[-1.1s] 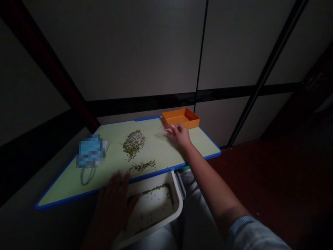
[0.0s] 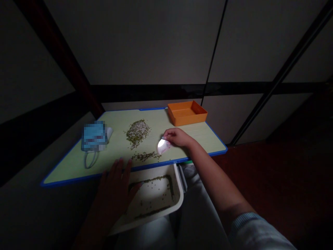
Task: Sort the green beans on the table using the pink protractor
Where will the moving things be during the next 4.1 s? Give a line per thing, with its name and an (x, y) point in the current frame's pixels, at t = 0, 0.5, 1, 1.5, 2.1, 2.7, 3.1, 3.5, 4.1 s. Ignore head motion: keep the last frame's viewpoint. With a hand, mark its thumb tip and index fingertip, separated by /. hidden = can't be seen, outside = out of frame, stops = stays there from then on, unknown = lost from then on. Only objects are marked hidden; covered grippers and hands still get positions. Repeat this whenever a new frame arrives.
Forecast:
right hand: (162, 139)/(165, 140) (161, 141)/(164, 141) (160, 142)/(164, 142) (164, 142)/(167, 142) (162, 138)/(167, 139) (164, 138)/(167, 139) (165, 140)/(167, 141) (166, 142)/(167, 142) (170, 143)/(172, 145)

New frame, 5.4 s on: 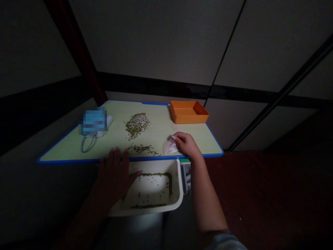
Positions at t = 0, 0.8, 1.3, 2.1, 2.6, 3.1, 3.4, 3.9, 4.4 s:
pink transparent protractor: (171, 146) (167, 145) (164, 147) (166, 146) (164, 144) (167, 146) (166, 146) stops

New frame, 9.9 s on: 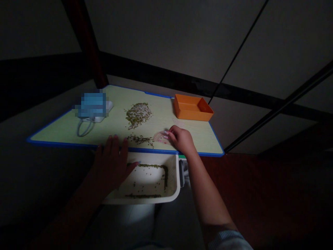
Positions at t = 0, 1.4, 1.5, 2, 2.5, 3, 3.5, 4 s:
pink transparent protractor: (162, 137) (164, 143) (164, 143) (161, 142) (162, 142) (163, 140) (157, 144) (159, 143)
right hand: (167, 133)/(169, 134) (168, 135)/(169, 138) (167, 135)/(169, 138) (165, 135)/(167, 138) (166, 135)/(168, 138) (168, 133)/(170, 137) (164, 139)/(166, 143) (166, 138)/(167, 142)

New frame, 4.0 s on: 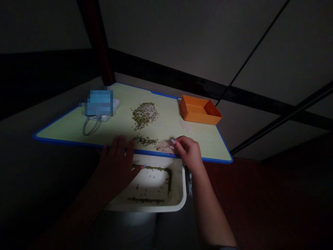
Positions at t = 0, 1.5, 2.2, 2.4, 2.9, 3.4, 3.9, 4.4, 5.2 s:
pink transparent protractor: (165, 146) (175, 144) (173, 143) (171, 144) (171, 145) (170, 144) (169, 141) stops
right hand: (173, 141)/(174, 145) (183, 141)/(183, 146) (181, 139)/(181, 143) (180, 140)/(180, 144) (180, 141)/(180, 146) (179, 141)/(179, 145) (176, 136)/(176, 140) stops

